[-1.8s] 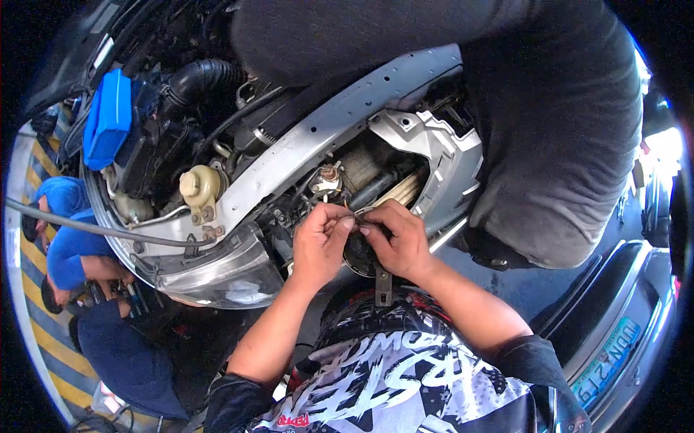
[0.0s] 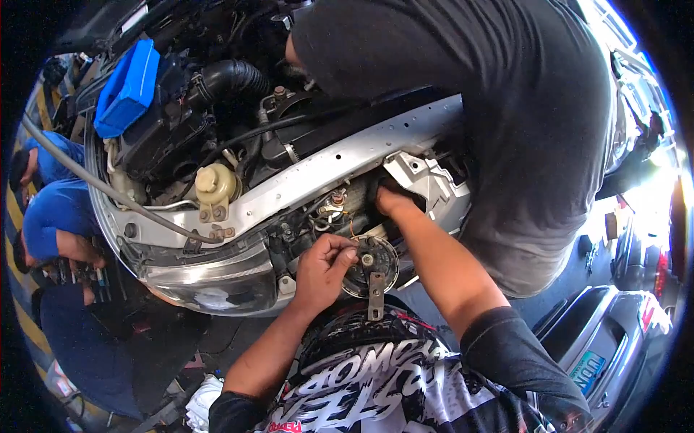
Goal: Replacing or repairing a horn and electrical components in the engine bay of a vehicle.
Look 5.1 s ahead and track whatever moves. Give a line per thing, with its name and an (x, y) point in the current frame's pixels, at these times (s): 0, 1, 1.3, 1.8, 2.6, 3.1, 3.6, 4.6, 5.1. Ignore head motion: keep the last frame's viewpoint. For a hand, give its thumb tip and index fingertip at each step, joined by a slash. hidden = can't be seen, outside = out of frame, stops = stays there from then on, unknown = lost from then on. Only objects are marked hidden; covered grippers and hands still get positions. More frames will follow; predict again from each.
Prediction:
thin red-orange horn wire: (354, 232) (360, 227) (358, 227) (358, 229) (381, 209) (380, 216) (376, 212) (361, 225) (375, 218)
black sleeved harness wire: hidden hidden hidden (369, 192) (383, 210) (385, 218) (384, 213) (380, 222) (382, 213)
left hand: (358, 248)/(358, 243) (348, 248)/(350, 244) (348, 249)/(348, 244) (351, 242)/(349, 237) (380, 206)/(377, 196) (376, 215)/(369, 211) (374, 202)/(365, 204) (350, 199)/(341, 207) (369, 215)/(368, 208)
right hand: (381, 195)/(383, 188) (368, 222)/(370, 215) (361, 228)/(365, 217) (370, 202)/(373, 194) (385, 218)/(384, 207) (382, 220)/(388, 212) (383, 220)/(381, 211) (391, 208)/(388, 201) (388, 213)/(385, 206)

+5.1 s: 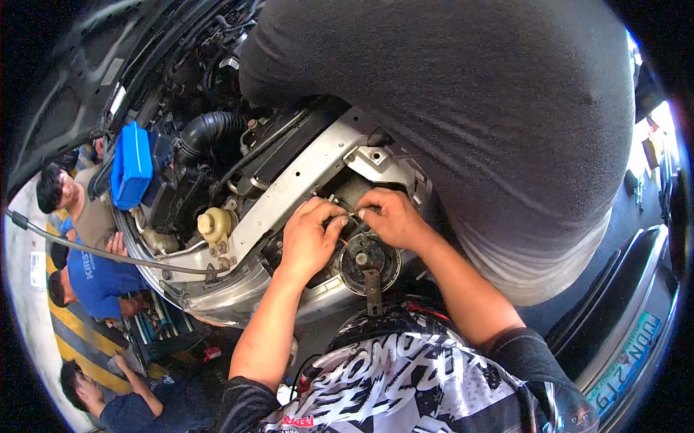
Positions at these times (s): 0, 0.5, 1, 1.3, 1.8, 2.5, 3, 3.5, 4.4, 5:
thin red-orange horn wire: (348, 222) (354, 218) (354, 216) stops
left hand: (342, 221)/(339, 215) (349, 214)/(341, 216) (345, 224)/(348, 210) (349, 222)/(351, 213) (348, 218)/(346, 203) (351, 205)/(341, 213) (349, 216)/(345, 204) (354, 210)/(347, 212) (359, 209)/(349, 208) (350, 205)/(348, 199)

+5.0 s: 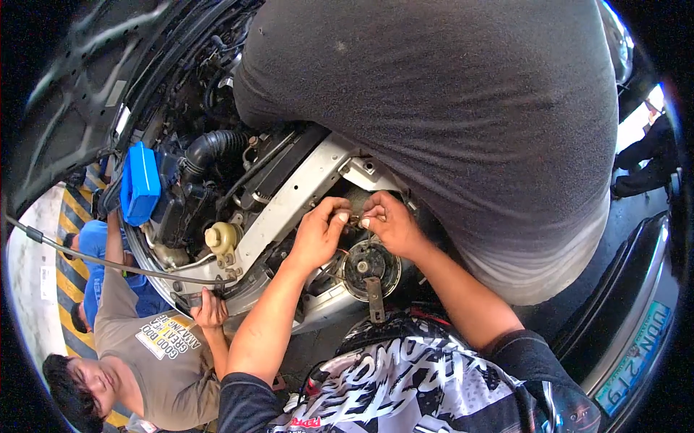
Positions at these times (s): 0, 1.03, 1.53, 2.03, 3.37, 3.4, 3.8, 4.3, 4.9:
thin red-orange horn wire: (355, 221) (366, 221) (371, 218) (386, 220) hidden hidden hidden hidden (374, 229)
black sleeved harness wire: (361, 219) (370, 227) (377, 219) hidden hidden hidden hidden hidden hidden
black electrical tape roll: (195, 301) (195, 301) (195, 301) (195, 301) (196, 305) (197, 303) (204, 296) (245, 289) (391, 242)
left hand: (348, 215)/(346, 209) (361, 215)/(363, 225) (362, 214)/(372, 221) (382, 214)/(386, 221) (397, 196)/(399, 195) (397, 195)/(399, 195) (390, 198)/(391, 198) (377, 221)/(379, 212) (371, 227)/(376, 225)
right hand: (364, 223)/(364, 210) (372, 214)/(369, 207) (375, 208)/(374, 201) (390, 214)/(396, 201) (207, 309)/(201, 282) (208, 309)/(204, 283) (213, 303)/(213, 286) (264, 290)/(252, 267) (394, 230)/(389, 235)

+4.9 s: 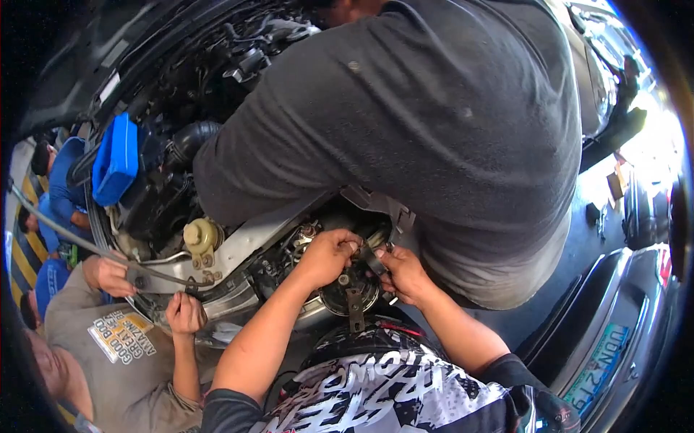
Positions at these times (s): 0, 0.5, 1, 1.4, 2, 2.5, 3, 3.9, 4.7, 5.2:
black electrical tape roll: (374, 261) (376, 252) (358, 233) (357, 230) (366, 255) (372, 247) (365, 241) (348, 229) (368, 245) (370, 250)
left hand: (356, 245)/(358, 244) (362, 245)/(352, 251) (361, 257)/(354, 252) (348, 245)/(342, 243) (355, 242)/(351, 246) (363, 242)/(363, 248) (359, 241)/(358, 247) (353, 246)/(357, 246) (361, 238)/(362, 243) (369, 242)/(366, 253)
right hand: (377, 250)/(371, 254) (369, 251)/(366, 245) (358, 242)/(356, 232) (362, 240)/(364, 238) (369, 270)/(375, 260) (366, 250)/(373, 248) (359, 246)/(361, 243) (351, 232)/(354, 216) (366, 249)/(369, 255) (372, 251)/(375, 255)

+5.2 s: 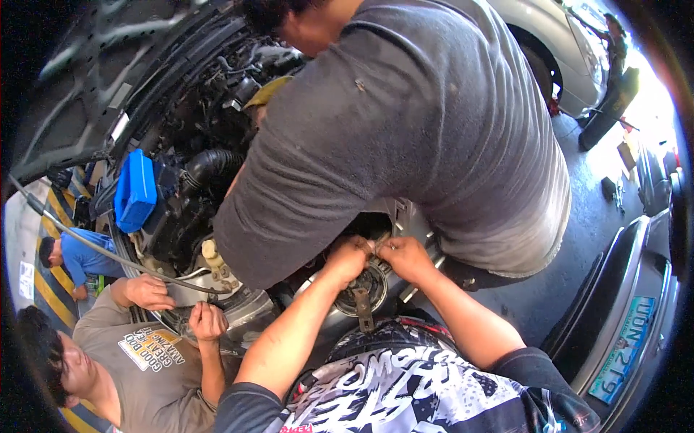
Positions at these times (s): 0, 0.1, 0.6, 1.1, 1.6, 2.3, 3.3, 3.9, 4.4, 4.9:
thin red-orange horn wire: (373, 248) hidden hidden hidden (351, 241) hidden (379, 246) (369, 252) (345, 248) (352, 247)
black electrical tape roll: (375, 248) (379, 249) (378, 244) (383, 243) (355, 233) (347, 219) (383, 253) (374, 256) (353, 236) (349, 227)
left hand: (375, 242)/(374, 252) (377, 241)/(376, 250) (369, 233)/(369, 239) (371, 235)/(370, 245) (354, 235)/(354, 239) (361, 235)/(360, 230) (381, 239)/(376, 252) (372, 229)/(372, 237) (342, 231)/(342, 237) (336, 218)/(345, 222)
right hand: (378, 249)/(383, 253) (378, 250)/(382, 255) (380, 253)/(382, 257) (377, 255)/(374, 263) (354, 236)/(357, 238) (360, 225)/(366, 209) (386, 248)/(393, 241) (371, 253)/(373, 257) (347, 237)/(350, 236) (359, 236)/(364, 226)

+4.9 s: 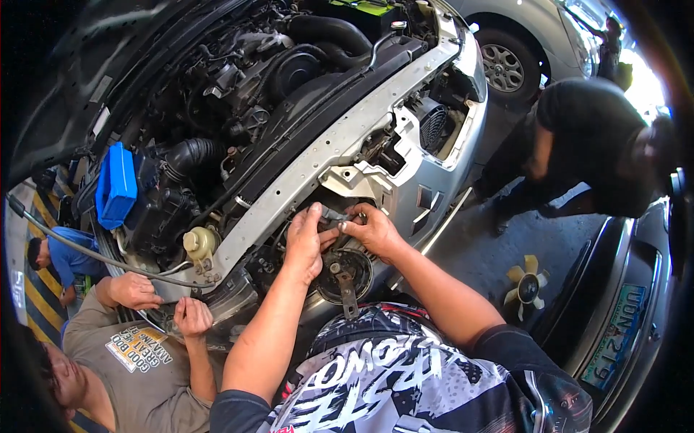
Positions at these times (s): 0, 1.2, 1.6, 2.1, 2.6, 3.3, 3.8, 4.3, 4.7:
black electrical tape roll: (332, 215) (346, 229) (326, 221) (321, 226) (350, 231) (352, 228) (346, 233) (341, 227) (345, 220)
left hand: (318, 206)/(327, 210) (340, 223)/(335, 210) (334, 224)/(319, 210) (336, 235)/(315, 214) (347, 226)/(345, 234) (355, 227)/(344, 222) (353, 237)/(346, 225) (330, 222)/(336, 216) (336, 225)/(341, 217)
right hand: (342, 224)/(347, 214) (347, 241)/(348, 236) (336, 230)/(338, 225) (348, 214)/(340, 220) (351, 238)/(349, 233) (405, 235)/(406, 222) (482, 294)/(481, 288) (484, 272)/(485, 277) (346, 226)/(346, 216)

